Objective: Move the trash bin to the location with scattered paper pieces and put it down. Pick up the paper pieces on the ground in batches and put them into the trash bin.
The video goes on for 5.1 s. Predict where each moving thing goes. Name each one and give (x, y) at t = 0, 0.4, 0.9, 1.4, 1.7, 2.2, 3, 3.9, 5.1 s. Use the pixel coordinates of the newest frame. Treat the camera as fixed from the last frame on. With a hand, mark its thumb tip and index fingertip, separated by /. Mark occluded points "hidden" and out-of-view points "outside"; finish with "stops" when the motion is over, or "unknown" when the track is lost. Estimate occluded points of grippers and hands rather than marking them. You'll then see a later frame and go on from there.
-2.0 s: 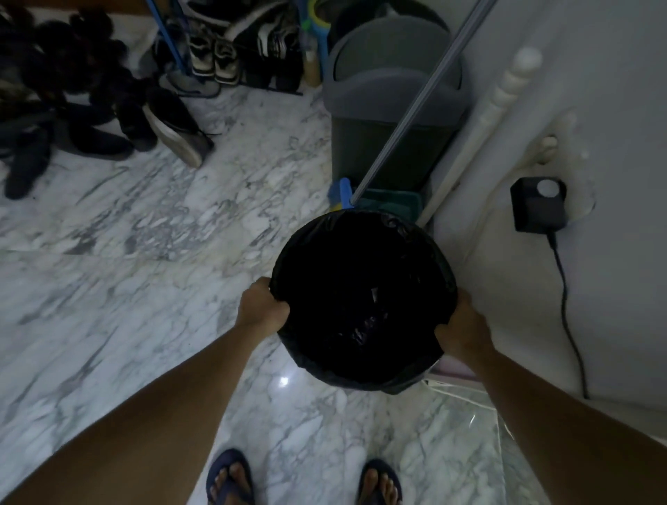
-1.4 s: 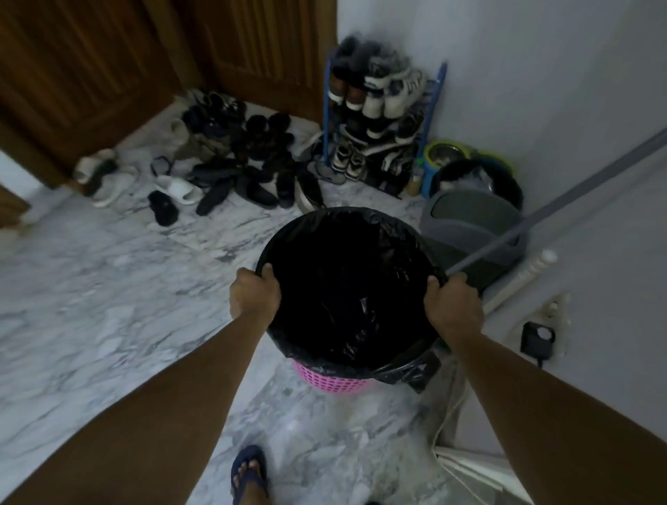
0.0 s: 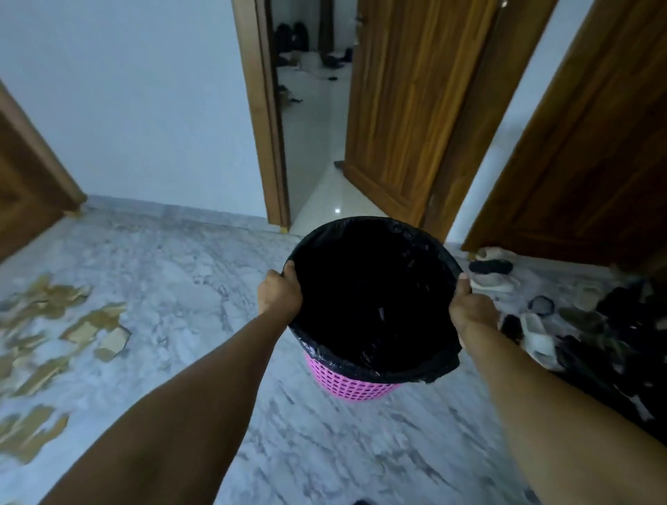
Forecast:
pink trash bin with black liner: (372, 309) (276, 275) (147, 275) (41, 313) outside outside outside outside outside
left hand: (287, 259)/(278, 279) (176, 254)/(175, 279) (9, 284)/(23, 308) outside outside outside outside outside (14, 503)/outside
right hand: (466, 271)/(466, 303) (332, 210)/(347, 241) (172, 199)/(198, 219) (49, 231)/(81, 251) outside/(17, 300) outside outside (7, 409)/(6, 403) (32, 453)/outside

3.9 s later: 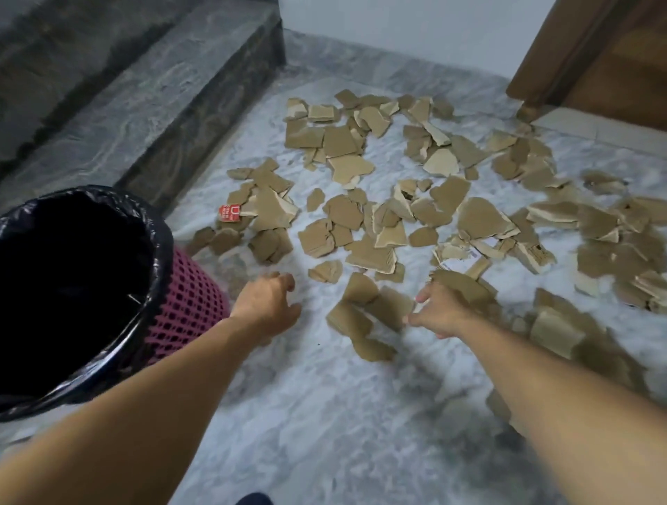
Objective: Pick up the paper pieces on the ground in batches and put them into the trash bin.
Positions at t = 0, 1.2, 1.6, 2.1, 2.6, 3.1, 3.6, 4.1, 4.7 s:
bunch of torn cardboard pieces: (365, 255) (365, 255) (364, 255) (362, 256) (342, 281) (337, 288) (336, 278) (279, 208) (106, 287)
left hand: (297, 299)/(291, 284) (290, 325)/(270, 281) (296, 263)/(263, 239) (297, 262)/(276, 237) (293, 274)/(265, 272) (325, 311)/(287, 268) (290, 292)/(300, 278) (213, 220)/(219, 213) (97, 304)/(49, 282)
right hand: (402, 322)/(416, 310) (343, 333)/(353, 283) (361, 264)/(386, 254) (348, 252)/(386, 235) (341, 262)/(381, 263) (327, 284)/(362, 272) (334, 279)/(348, 263) (275, 206)/(289, 186) (114, 241)/(108, 241)

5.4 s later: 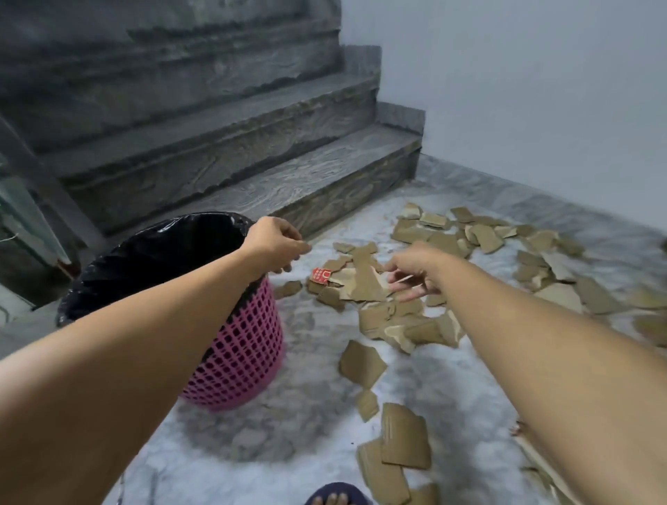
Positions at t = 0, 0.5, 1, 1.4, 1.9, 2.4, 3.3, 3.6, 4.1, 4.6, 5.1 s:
pink trash bin with black liner: (193, 307) (193, 307) (193, 307) (193, 307) (193, 307) (193, 307) (193, 307) (193, 307) (193, 307) (217, 315) (223, 295)
bunch of cardboard scraps with red label: (365, 286) (365, 286) (367, 280) (362, 285) (367, 285) (370, 294) (394, 250) (375, 187) (161, 208) (127, 283) (127, 283)
left hand: (312, 246)/(302, 250) (339, 306)/(337, 300) (346, 266)/(318, 265) (346, 285)/(322, 276) (345, 278)/(334, 280) (355, 308)/(327, 298) (356, 268)/(339, 258) (332, 216)/(311, 207) (158, 249)/(129, 246) (128, 284)/(87, 278) (169, 289)/(112, 291)
right hand: (386, 269)/(386, 274) (431, 328)/(446, 334) (389, 302)/(433, 322) (393, 319)/(399, 302) (367, 313)/(404, 284) (374, 308)/(413, 310) (408, 274)/(420, 277) (390, 216)/(404, 218) (211, 221)/(238, 211) (237, 239)/(245, 228) (270, 240)/(267, 230)

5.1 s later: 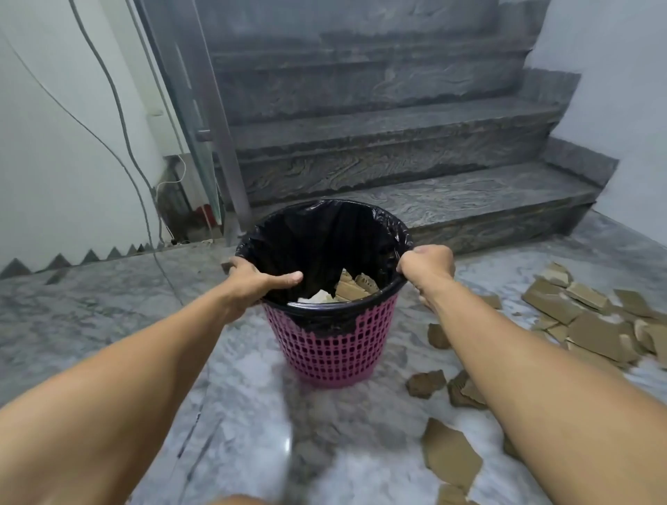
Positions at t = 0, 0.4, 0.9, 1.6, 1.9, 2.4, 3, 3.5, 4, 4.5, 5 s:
pink trash bin with black liner: (325, 295) (334, 284) (344, 278) stops
bunch of brown cardboard scraps: (459, 390) (459, 390) (459, 390) (459, 390) (474, 396) (473, 408) (476, 413) (486, 447) (476, 497) outside outside
left hand: (295, 281)/(245, 262) (322, 288)/(253, 245) (420, 273)/(413, 254) (480, 401)/(416, 352) (476, 408)/(473, 334) (478, 406)/(485, 363) (482, 412)/(457, 357) (471, 419)/(461, 399) (436, 492)/(467, 443) outside/(452, 466) outside/(447, 485)
right hand: (406, 266)/(405, 254) (404, 261)/(428, 238) (467, 307)/(481, 316) (579, 449)/(627, 437) (549, 439)/(572, 375) (529, 451)/(537, 401) (503, 417)/(503, 352) (516, 469)/(519, 424) outside/(527, 470) outside outside

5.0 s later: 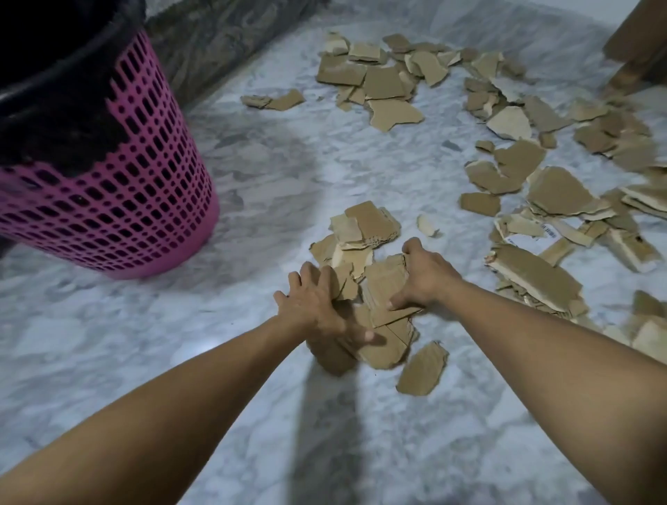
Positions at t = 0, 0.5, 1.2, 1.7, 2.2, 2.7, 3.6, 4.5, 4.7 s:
bunch of brown cardboard scraps: (367, 307) (376, 305) (304, 77) outside (9, 103) hidden hidden hidden hidden
left hand: (372, 336)/(330, 273) (351, 330)/(341, 291) (257, 85)/(236, 23) outside outside outside (322, 292)/(363, 226) (347, 257)/(370, 207) (361, 264)/(383, 193)
right hand: (383, 309)/(405, 254) (398, 304)/(403, 285) (358, 62)/(360, 48) outside outside (242, 75)/(241, 57) (433, 379)/(387, 313) (516, 284)/(519, 257) (512, 280)/(539, 244)

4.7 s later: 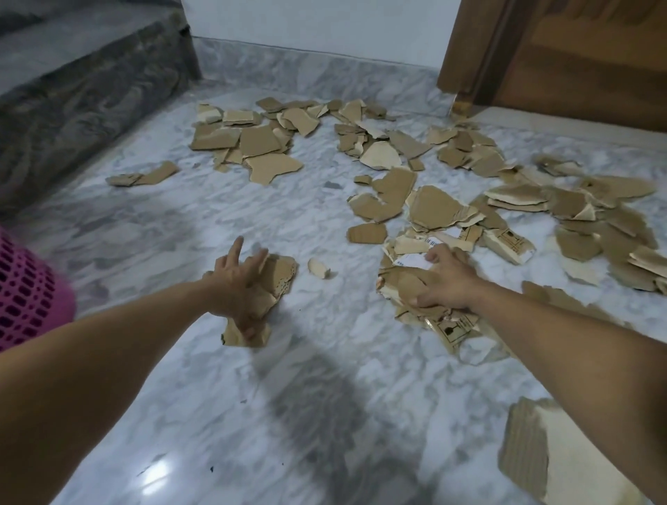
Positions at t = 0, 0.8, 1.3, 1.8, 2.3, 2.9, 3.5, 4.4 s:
pink trash bin with black liner: (26, 292) (26, 292) (26, 292) (26, 292) (26, 292) (26, 292) outside (22, 160)
bunch of cardboard scraps with barcode label: (427, 292) (385, 296) (349, 299) (339, 296) (259, 219) outside outside outside
left hand: (257, 328)/(265, 246) (294, 301)/(243, 290) (289, 287)/(276, 286) (297, 303)/(272, 280) (196, 218)/(175, 185) outside outside outside
right hand: (410, 303)/(427, 260) (385, 297)/(416, 249) (367, 299)/(383, 259) (348, 299)/(355, 259) (291, 210)/(291, 189) outside outside (59, 62)/(110, 42)

